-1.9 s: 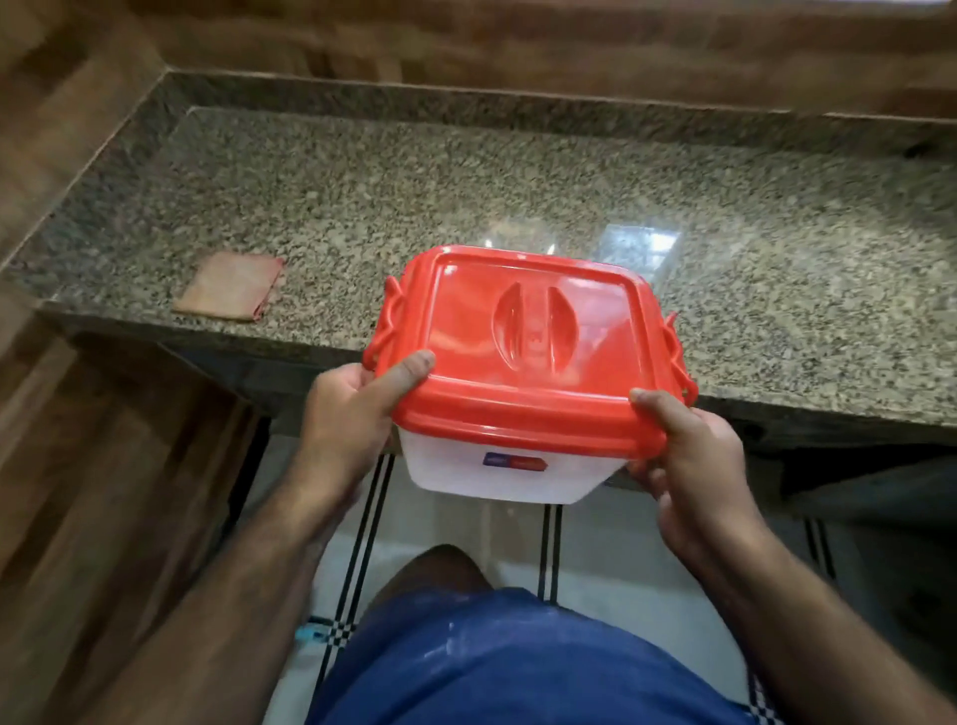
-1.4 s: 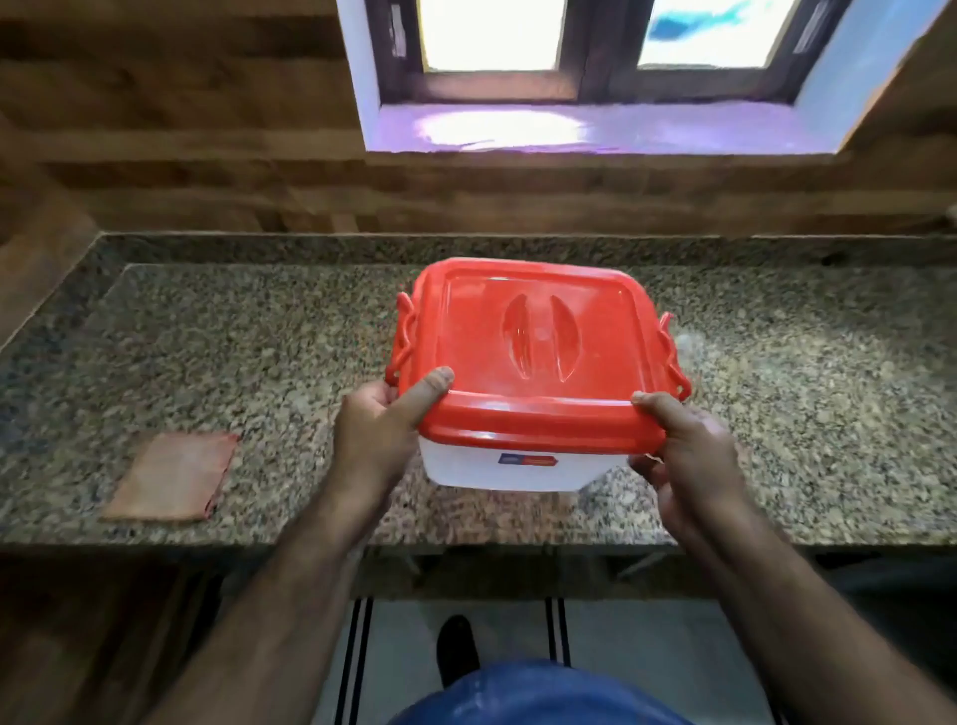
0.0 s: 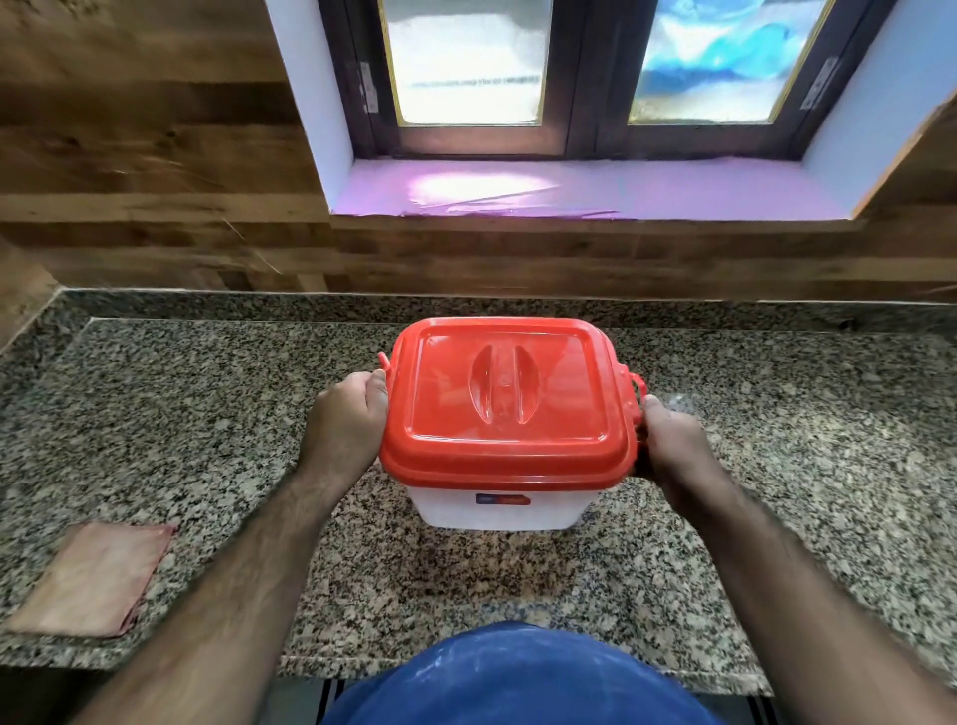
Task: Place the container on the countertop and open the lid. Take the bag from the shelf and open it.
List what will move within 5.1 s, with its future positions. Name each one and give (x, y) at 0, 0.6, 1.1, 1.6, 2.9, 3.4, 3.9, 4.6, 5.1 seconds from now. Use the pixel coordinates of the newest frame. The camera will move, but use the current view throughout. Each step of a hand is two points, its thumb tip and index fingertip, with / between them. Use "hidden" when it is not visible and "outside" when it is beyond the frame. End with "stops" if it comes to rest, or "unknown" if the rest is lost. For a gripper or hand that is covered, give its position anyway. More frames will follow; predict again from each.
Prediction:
translucent plastic container: (505, 471) (505, 475) (504, 480) (503, 484) (500, 420) (516, 424) stops
red plastic lid: (505, 396) (503, 394) (504, 398) (491, 361) (670, 427) (660, 471) stops
left hand: (374, 369)/(385, 397) (367, 377)/(376, 420) (373, 370)/(402, 379) (306, 363)/(379, 374) (566, 482)/(510, 488) (575, 492)/(521, 501) (436, 402)/(449, 375) outside unknown
right hand: (648, 399)/(620, 430) (563, 381)/(614, 354) (541, 381)/(618, 384) (562, 343)/(587, 307) (652, 499)/(645, 489) (669, 388)/(657, 418) (453, 243)/(476, 264) outside outside

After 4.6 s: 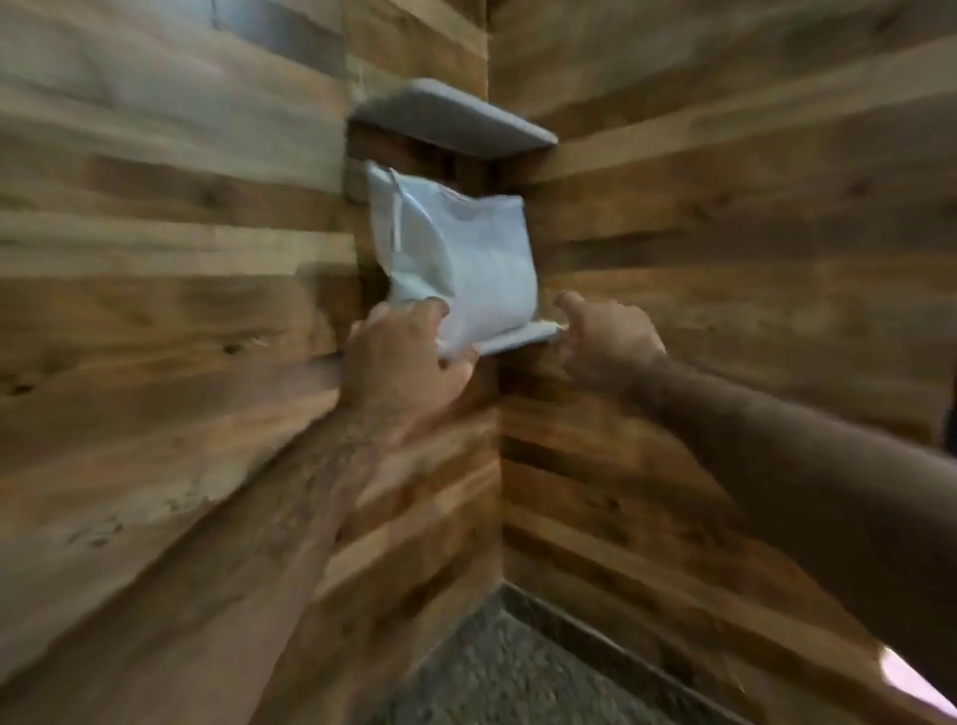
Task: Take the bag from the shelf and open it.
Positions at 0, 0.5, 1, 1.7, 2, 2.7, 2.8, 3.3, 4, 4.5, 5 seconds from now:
white mesh zipper bag: (456, 262) (442, 282) (465, 258) outside outside hidden hidden hidden hidden hidden outside
left hand: (481, 344)/(448, 308) (405, 174)/(386, 195) (421, 137)/(412, 154) outside outside outside outside outside outside outside outside
right hand: (553, 339)/(557, 306) (482, 211)/(479, 211) (536, 176)/(521, 188) (801, 718)/(777, 722) outside outside outside outside outside outside outside

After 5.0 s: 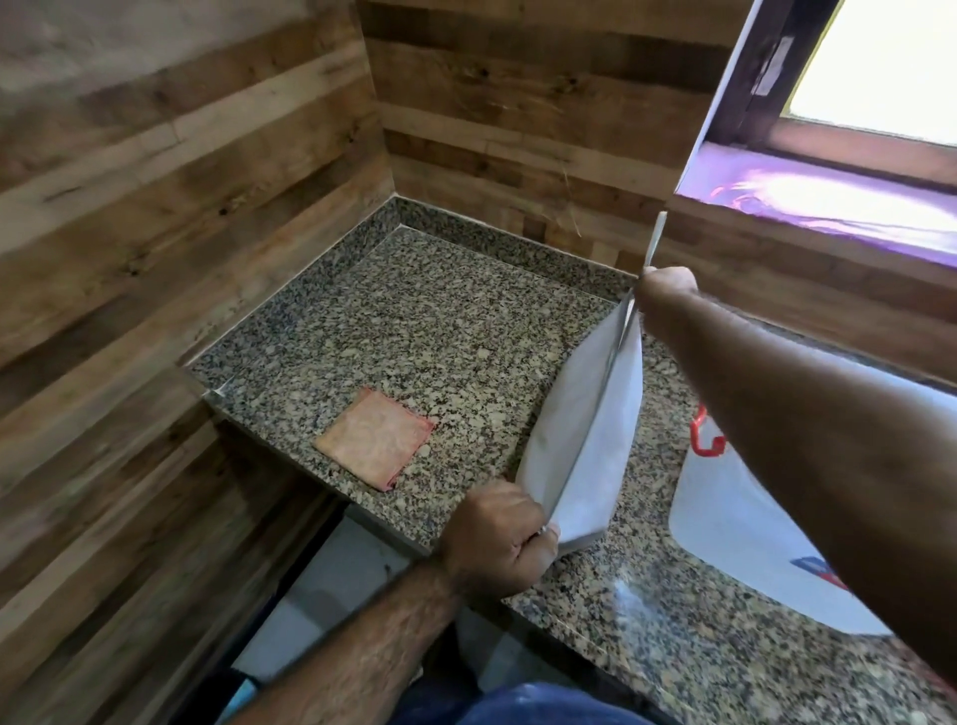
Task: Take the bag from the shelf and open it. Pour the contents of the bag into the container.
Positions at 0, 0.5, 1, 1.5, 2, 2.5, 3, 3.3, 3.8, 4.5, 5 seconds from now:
white mesh zipper bag: (586, 426) (579, 430) (582, 428) (575, 412) (574, 417) (579, 420) (577, 426) (576, 428) (604, 309) (737, 124) (832, 104)
left hand: (542, 513)/(515, 535) (570, 393)/(544, 416) (583, 399)/(574, 418) (540, 377)/(532, 395) (537, 377)/(526, 392) (587, 424)/(581, 440) (554, 375)/(539, 391) (557, 341)/(536, 360) (556, 207)/(562, 262) (550, 36)/(555, 58) outside
right hand: (643, 272)/(642, 287) (618, 368)/(617, 371) (593, 385)/(596, 419) (541, 396)/(580, 422) (605, 415)/(610, 437) (579, 333)/(609, 390) (565, 399)/(616, 406) (580, 362)/(606, 389) (602, 177)/(650, 224) outside outside

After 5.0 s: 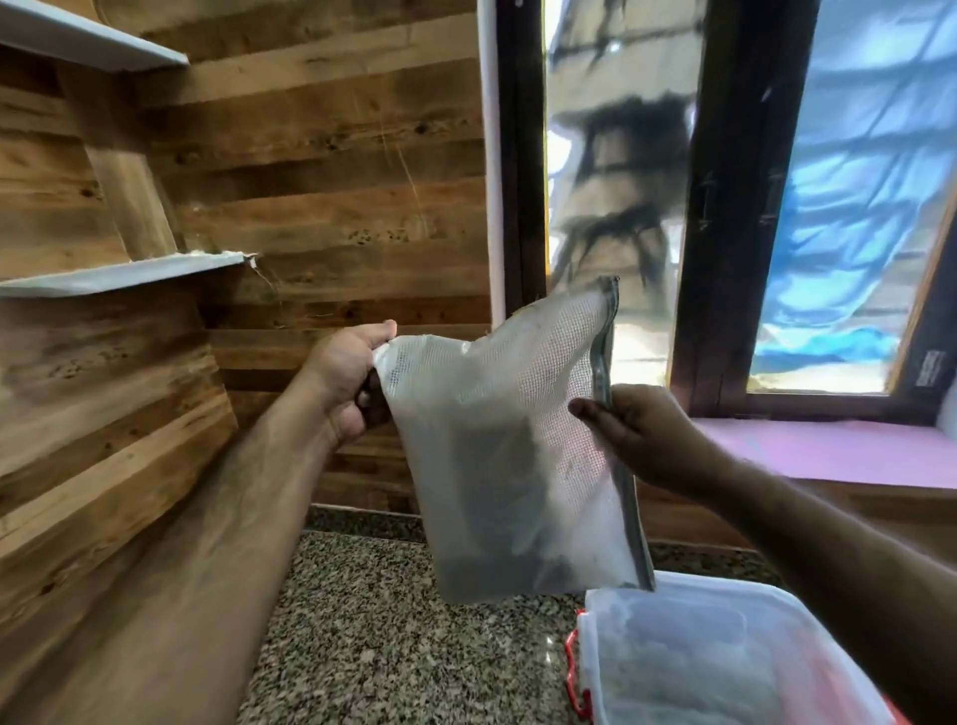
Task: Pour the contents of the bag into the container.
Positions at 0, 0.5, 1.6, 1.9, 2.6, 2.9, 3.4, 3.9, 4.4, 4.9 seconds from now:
white mesh zipper bag: (511, 448) (576, 499) (641, 561) (644, 561) (665, 577) (677, 599) (678, 591) (672, 610) (704, 629) (715, 620)
left hand: (393, 329)/(396, 359) (487, 349)/(499, 369) (607, 386)/(617, 408) (628, 391)/(640, 413) (674, 417)/(661, 431) (723, 431)/(710, 453) (753, 423)/(672, 438) (511, 508)/(499, 549) (563, 517)/(562, 553) (602, 479)/(593, 514)
right hand: (566, 405)/(619, 436) (647, 466)/(652, 502) (716, 565)/(704, 585) (723, 580)/(705, 582) (854, 559)/(882, 569) (778, 546)/(772, 498) (768, 519)/(768, 516) (798, 573)/(799, 569) (837, 624)/(833, 619) (781, 530)/(773, 495)

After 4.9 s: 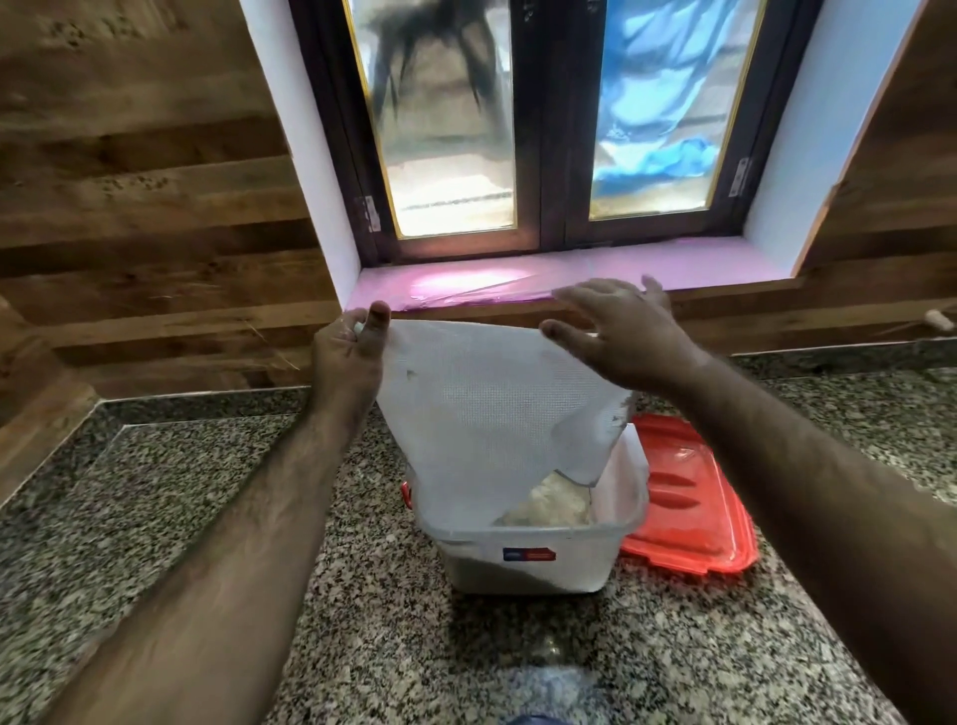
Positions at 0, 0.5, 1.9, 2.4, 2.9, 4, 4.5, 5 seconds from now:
left hand: (385, 301)/(385, 339) (382, 305)/(376, 347) (312, 339)/(333, 313) (319, 350)/(325, 306) (329, 322)/(360, 293) (496, 337)/(454, 355) (487, 315)/(441, 339) (499, 325)/(463, 343)
right hand: (549, 324)/(555, 296) (498, 341)/(496, 345) (514, 326)/(549, 344) (520, 328)/(551, 344) (524, 313)/(557, 330) (570, 266)/(568, 285) (608, 316)/(601, 284) (593, 337)/(590, 292)

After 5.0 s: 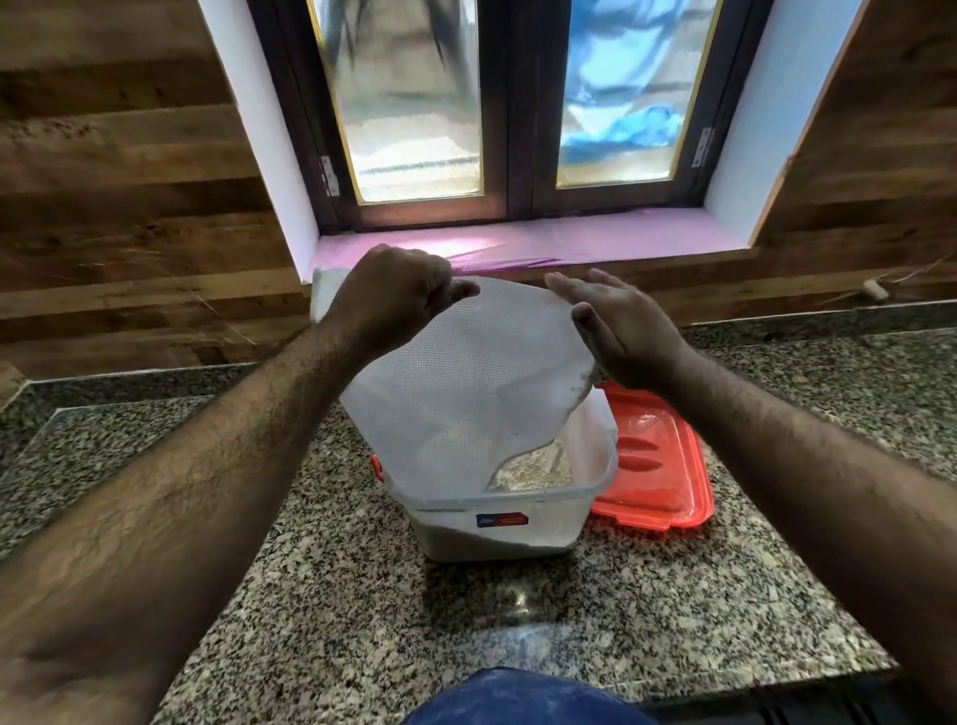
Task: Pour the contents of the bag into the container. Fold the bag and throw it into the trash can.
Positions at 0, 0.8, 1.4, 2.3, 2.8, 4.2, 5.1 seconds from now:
white mesh zipper bag: (467, 374) (458, 373) (455, 375) (421, 289) (367, 311) (257, 567) (239, 580)
left hand: (470, 288)/(433, 307) (472, 283)/(431, 302) (474, 279)/(434, 298) (261, 234)/(274, 302) (226, 331)/(281, 335) (186, 592)/(166, 559) (219, 556)/(231, 520)
right hand: (568, 297)/(562, 254) (545, 320)/(561, 259) (542, 334)/(567, 265) (573, 291)/(543, 289) (436, 319)/(436, 307) (309, 497)/(346, 481) (253, 531)/(280, 532)

